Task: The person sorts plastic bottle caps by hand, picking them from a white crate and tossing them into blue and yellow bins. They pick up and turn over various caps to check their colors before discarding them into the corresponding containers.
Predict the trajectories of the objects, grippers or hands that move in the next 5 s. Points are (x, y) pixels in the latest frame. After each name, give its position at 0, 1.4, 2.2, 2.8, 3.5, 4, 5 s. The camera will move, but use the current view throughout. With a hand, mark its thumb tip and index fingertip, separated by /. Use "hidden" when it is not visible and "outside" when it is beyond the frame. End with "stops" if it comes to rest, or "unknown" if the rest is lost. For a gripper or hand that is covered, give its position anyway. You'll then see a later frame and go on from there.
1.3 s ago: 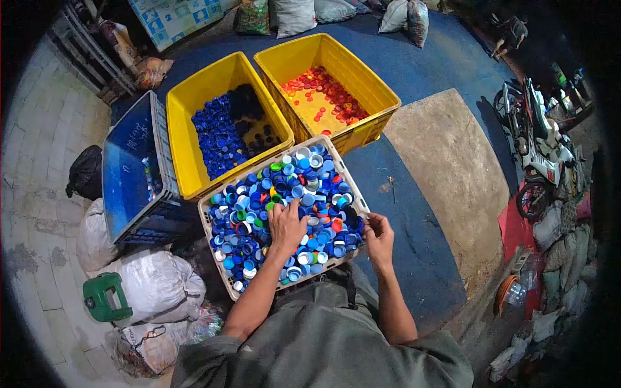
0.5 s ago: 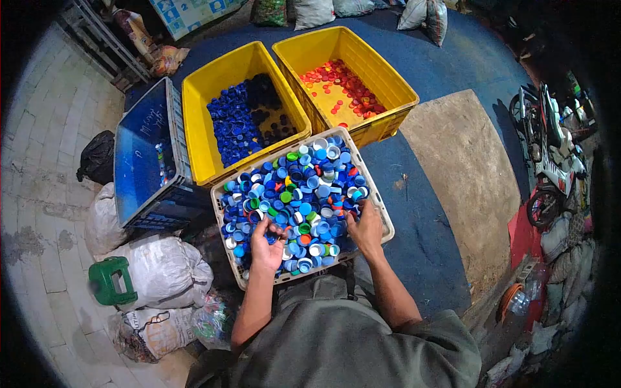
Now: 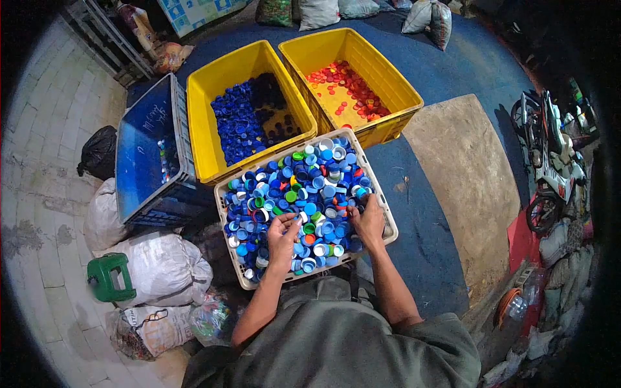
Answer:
bunch of dark blue bottle caps: (285, 228) (293, 186) (271, 224) (249, 206) hidden hidden hidden
bunch of dark blue bottle caps: (360, 206) (370, 180) (338, 195) (280, 202) hidden hidden hidden
left hand: (300, 220)/(294, 217) (292, 181)/(294, 171) (259, 218)/(270, 210) (235, 199)/(250, 195) (201, 164)/(215, 156) (287, 216)/(280, 204) (290, 197)/(288, 195)
right hand: (352, 207)/(367, 200) (364, 178)/(367, 171) (334, 186)/(331, 175) (290, 205)/(282, 188) (296, 161)/(306, 144) (356, 232)/(360, 217) (342, 207)/(342, 187)

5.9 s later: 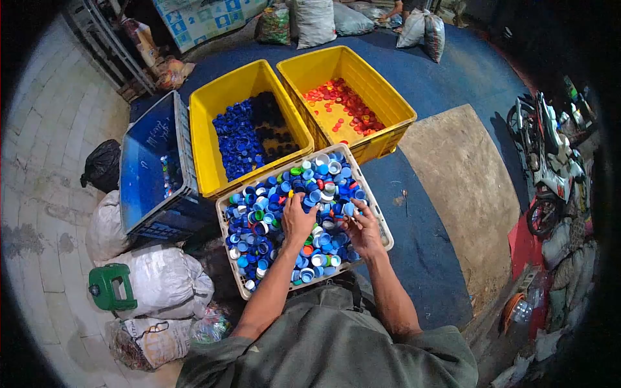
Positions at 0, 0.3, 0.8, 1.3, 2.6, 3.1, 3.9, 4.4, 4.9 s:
bunch of light blue bottle caps: hidden hidden (309, 221) (317, 218) (321, 230) (325, 231) (306, 247) (296, 255) (267, 256)
bunch of light blue bottle caps: (349, 210) (350, 214) (339, 212) (333, 219) (338, 224) (342, 225) (332, 204) (318, 201) (307, 225)
left hand: (317, 206)/(302, 196) (316, 204)/(304, 196) (301, 210)/(313, 212) (314, 223)/(320, 218) (335, 224)/(333, 218) (337, 222)/(340, 219) (299, 231)/(308, 229) (290, 251)/(296, 240) (264, 253)/(265, 242)
right hand: (354, 210)/(352, 200) (352, 217)/(351, 210) (340, 216)/(337, 207) (331, 227)/(332, 216) (337, 231)/(336, 215) (346, 234)/(343, 215) (326, 208)/(329, 199) (312, 201)/(320, 199) (311, 223)/(301, 214)

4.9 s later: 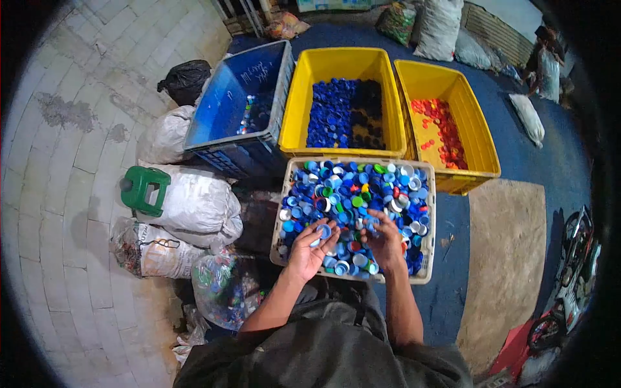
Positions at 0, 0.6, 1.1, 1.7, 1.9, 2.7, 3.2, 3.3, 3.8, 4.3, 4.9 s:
bunch of light blue bottle caps: (321, 234) (231, 152) hidden hidden hidden hidden hidden hidden hidden hidden hidden
bunch of light blue bottle caps: (371, 224) (257, 156) hidden hidden hidden hidden hidden hidden hidden hidden hidden
left hand: (321, 230)/(326, 220) (224, 148)/(231, 145) (209, 120)/(232, 122) (304, 195)/(304, 173) (313, 198)/(314, 176) (275, 196)/(283, 196) (289, 220)/(288, 210) (291, 224)/(290, 211) (293, 233)/(291, 211) (298, 231)/(294, 206) (282, 213)/(284, 206)
right hand: (376, 224)/(371, 212) (259, 154)/(257, 148) (234, 129)/(252, 120) (277, 257)/(280, 236) (303, 273)/(306, 252) (323, 217)/(323, 205) (326, 211)/(322, 198) (326, 211)/(323, 198) (328, 212)/(335, 198) (340, 250)/(346, 235) (308, 235)/(319, 227)

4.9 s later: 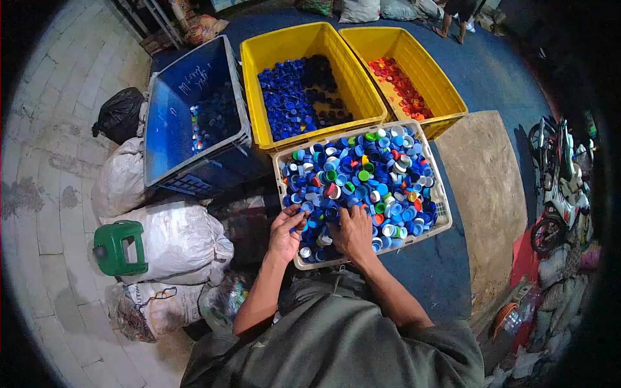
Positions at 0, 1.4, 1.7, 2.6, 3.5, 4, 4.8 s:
bunch of dark blue bottle caps: (298, 223) (310, 210) (311, 207) hidden hidden hidden hidden
bunch of red and orange bottle caps: hidden hidden hidden hidden hidden (317, 179) (282, 217)
left hand: (300, 214)/(297, 207) (297, 199)/(312, 194) (299, 196)/(314, 190) (264, 104)/(280, 107) (332, 195)/(323, 181) (312, 180)/(308, 174) (272, 198)/(283, 200)
right hand: (334, 226)/(343, 214) (352, 211)/(355, 198) (346, 209)/(351, 198) (345, 127)/(340, 118) (371, 230)/(372, 219) (360, 225)/(361, 214) (321, 184)/(314, 178)

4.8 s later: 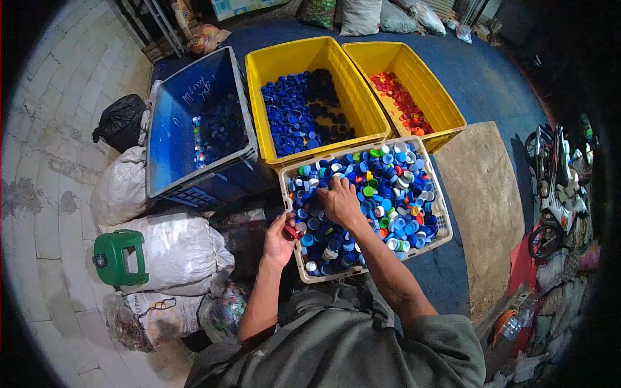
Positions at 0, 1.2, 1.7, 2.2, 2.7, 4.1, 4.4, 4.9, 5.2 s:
bunch of red and orange bottle caps: (290, 232) hidden hidden hidden hidden (384, 263) (383, 285) (394, 316) (404, 308)
bunch of red bottle caps: hidden (432, 258) (429, 260) hidden hidden (442, 234) (432, 263) (429, 303) (436, 289)
left hand: (281, 214)/(291, 215) (390, 236)/(395, 224) (387, 235)/(392, 220) (381, 233)/(386, 222) (379, 225)/(381, 215) (384, 249)/(387, 242) (383, 272)/(387, 266) (393, 305)/(398, 297) (400, 301)/(404, 288)
right hand: (328, 199)/(321, 193) (441, 251)/(437, 245) (437, 250)/(433, 245) (429, 235)/(430, 232) (431, 230)/(435, 224) (450, 226)/(438, 225) (439, 251)/(428, 259) (427, 297)/(425, 294) (441, 287)/(435, 277)

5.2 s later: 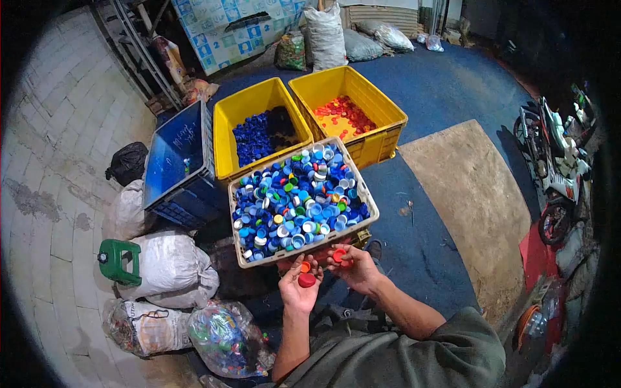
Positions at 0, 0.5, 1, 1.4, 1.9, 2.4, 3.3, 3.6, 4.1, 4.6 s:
bunch of red and orange bottle caps: (306, 276) (368, 150) (364, 121) hidden hidden hidden hidden hidden hidden hidden
bunch of red bottle caps: (341, 257) (393, 151) (380, 123) hidden hidden hidden hidden hidden hidden hidden
bunch of dark navy bottle caps: hidden hidden hidden hidden hidden hidden hidden (299, 176) (284, 179) (279, 202)
left hand: (297, 267)/(303, 256) (360, 139)/(364, 141) (359, 114)/(362, 117) (344, 97)/(347, 101) (268, 147)/(276, 154) (282, 200)/(282, 200) (302, 179)/(297, 168) (304, 178)/(301, 170) (282, 175)/(281, 168) (273, 193)/(277, 192)
right hand: (343, 254)/(337, 246) (392, 157)/(389, 145) (378, 125)/(376, 122) (380, 112)/(379, 113) (372, 163)/(372, 160) (327, 187)/(324, 176) (342, 196)/(342, 194) (340, 195)/(340, 193) (339, 187)/(336, 189) (311, 187)/(310, 182)

